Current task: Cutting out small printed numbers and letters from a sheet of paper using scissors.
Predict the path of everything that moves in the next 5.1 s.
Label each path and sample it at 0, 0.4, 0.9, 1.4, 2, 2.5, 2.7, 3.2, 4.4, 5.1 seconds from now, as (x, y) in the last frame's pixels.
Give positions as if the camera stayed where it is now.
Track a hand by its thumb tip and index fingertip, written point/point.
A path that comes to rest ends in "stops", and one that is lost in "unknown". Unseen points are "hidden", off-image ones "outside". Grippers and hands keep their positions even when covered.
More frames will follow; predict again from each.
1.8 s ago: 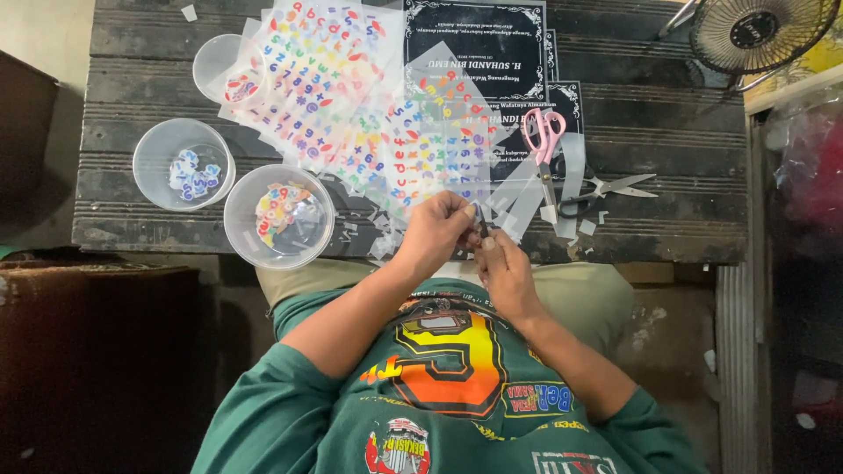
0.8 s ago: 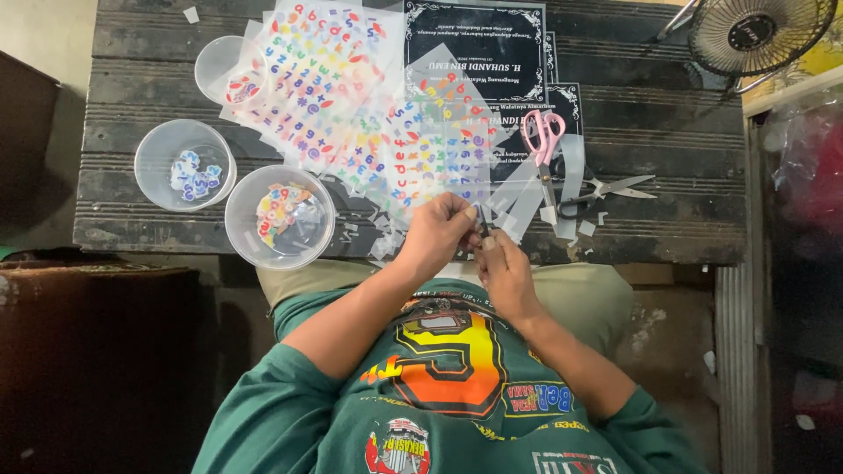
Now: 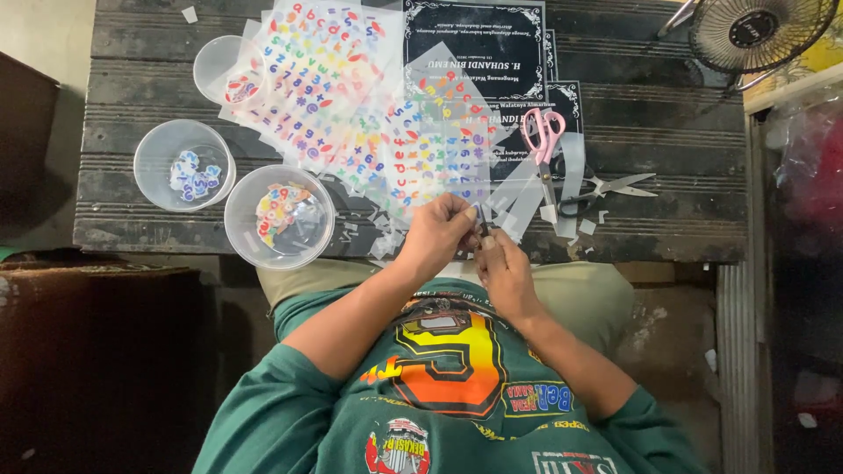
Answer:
small dark thread snips: (482, 225) (483, 226) (482, 225) (482, 226) (483, 225) (485, 225) (485, 225) (484, 225) (521, 218) (522, 224)
small printed paper piece: (474, 211) (475, 211) (475, 211) (474, 211) (475, 212) (477, 213) (477, 213) (476, 213) (473, 213) (489, 224)
left hand: (471, 211)/(473, 218) (471, 211)/(475, 218) (470, 212)/(474, 218) (471, 212)/(473, 218) (470, 216)/(473, 221) (472, 216)/(475, 223) (471, 216)/(473, 223) (472, 217)/(474, 225) (468, 215)/(469, 209) (478, 230)/(481, 221)
right hand: (493, 236)/(477, 259) (492, 234)/(477, 259) (492, 233)/(478, 262) (490, 233)/(478, 262) (490, 233)/(479, 262) (490, 232)/(477, 259) (494, 232)/(480, 262) (492, 232)/(478, 260) (507, 225)/(496, 225) (499, 229)/(500, 221)

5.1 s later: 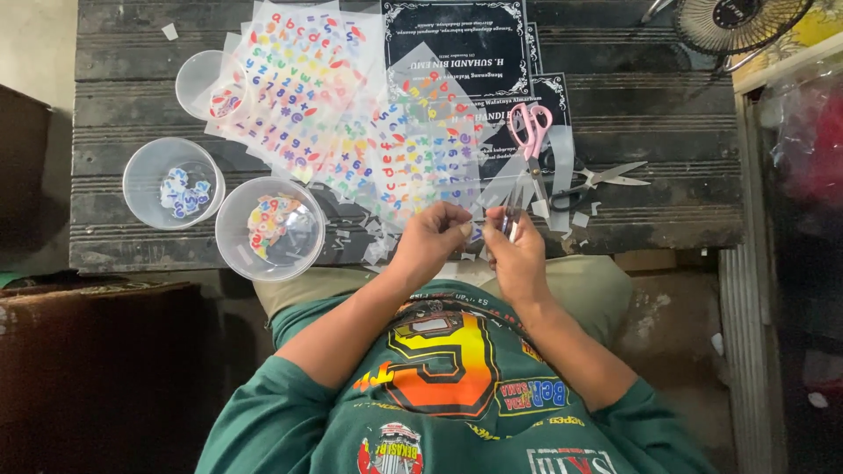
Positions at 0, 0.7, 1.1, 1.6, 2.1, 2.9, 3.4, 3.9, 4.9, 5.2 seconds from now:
small dark thread snips: (510, 221) (470, 227) (471, 227) (472, 226) (472, 224) (496, 223) (481, 223) (492, 224) (496, 227) (470, 230)
small printed paper piece: (477, 222) (457, 211) (459, 212) (461, 213) (460, 212) (469, 227) (461, 233) (466, 230) (467, 233) (452, 209)
left hand: (466, 230)/(469, 220) (453, 212)/(453, 209) (452, 213)/(452, 209) (454, 214)/(454, 210) (453, 216)/(453, 209) (460, 238)/(466, 228) (455, 233)/(461, 225) (462, 229)/(463, 236) (463, 233)/(464, 239) (448, 210)/(450, 220)
right hand: (487, 227)/(488, 219) (480, 229)/(466, 261) (482, 232)/(461, 244) (480, 231)/(461, 248) (482, 229)/(464, 247) (483, 222)/(479, 223) (462, 238)/(462, 240) (474, 238)/(475, 229) (477, 234)/(476, 226) (482, 237)/(457, 250)

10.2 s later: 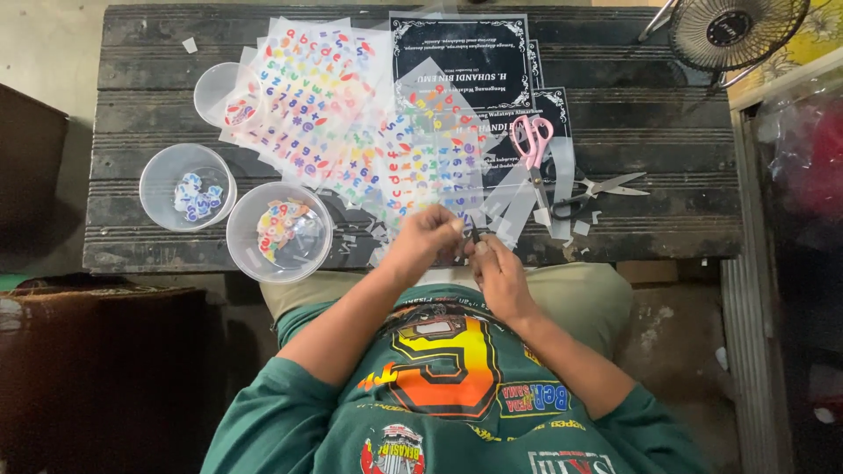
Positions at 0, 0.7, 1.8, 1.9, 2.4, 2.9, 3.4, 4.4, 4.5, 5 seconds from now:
right hand: (486, 241)/(468, 258) (483, 238)/(471, 265) (479, 252)/(462, 273) (477, 252)/(464, 277) (479, 253)/(462, 270) (476, 253)/(459, 267) (481, 251)/(462, 265) stops

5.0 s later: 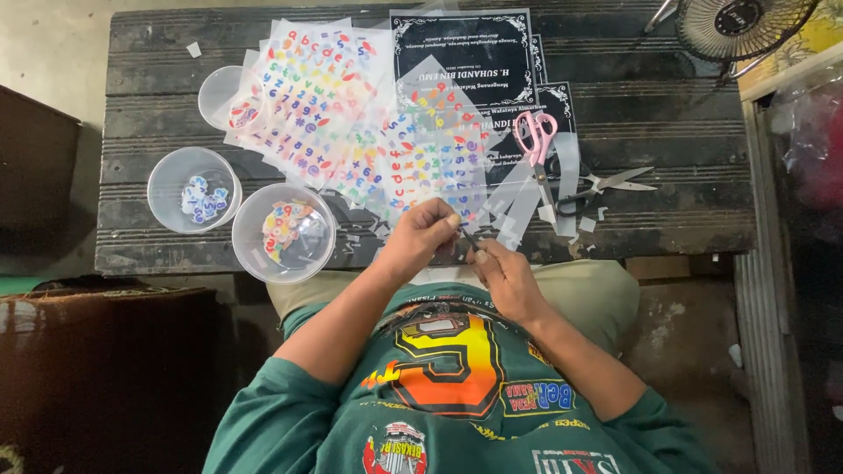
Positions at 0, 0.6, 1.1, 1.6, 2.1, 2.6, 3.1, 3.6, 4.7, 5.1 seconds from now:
left hand: (455, 221)/(457, 228) (456, 226)/(463, 236) (464, 229)/(465, 241) stops

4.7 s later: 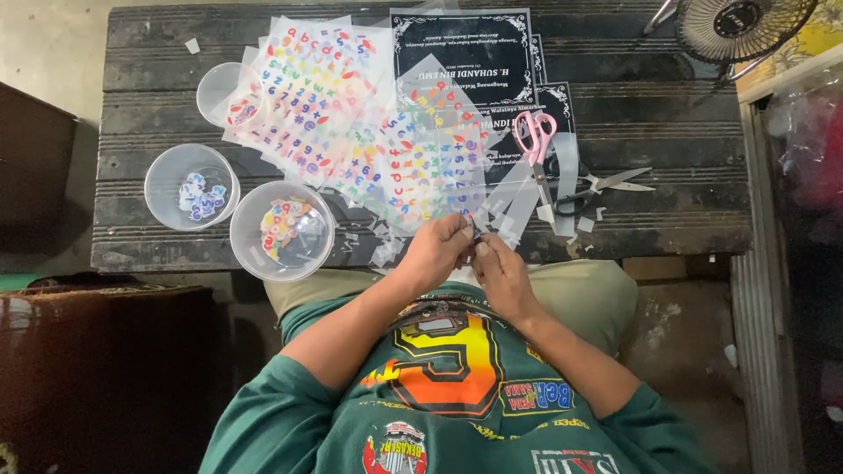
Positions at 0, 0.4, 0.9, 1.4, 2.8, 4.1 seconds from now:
small dark thread snips: (477, 237) (477, 236) (476, 235) (496, 220) (471, 228) (490, 233)
small printed paper piece: (470, 226) (470, 228) (471, 228) (473, 234) (462, 215) (429, 209)
left hand: (466, 229)/(469, 244) (466, 230)/(469, 245) (468, 231)/(470, 245) (471, 248)/(468, 257) (458, 213)/(464, 223) (429, 207)/(437, 212)
right hand: (484, 241)/(474, 268) (485, 239)/(473, 267) (483, 238)/(472, 263) (476, 231)/(476, 223) (481, 228)/(468, 262) (497, 227)/(477, 238)

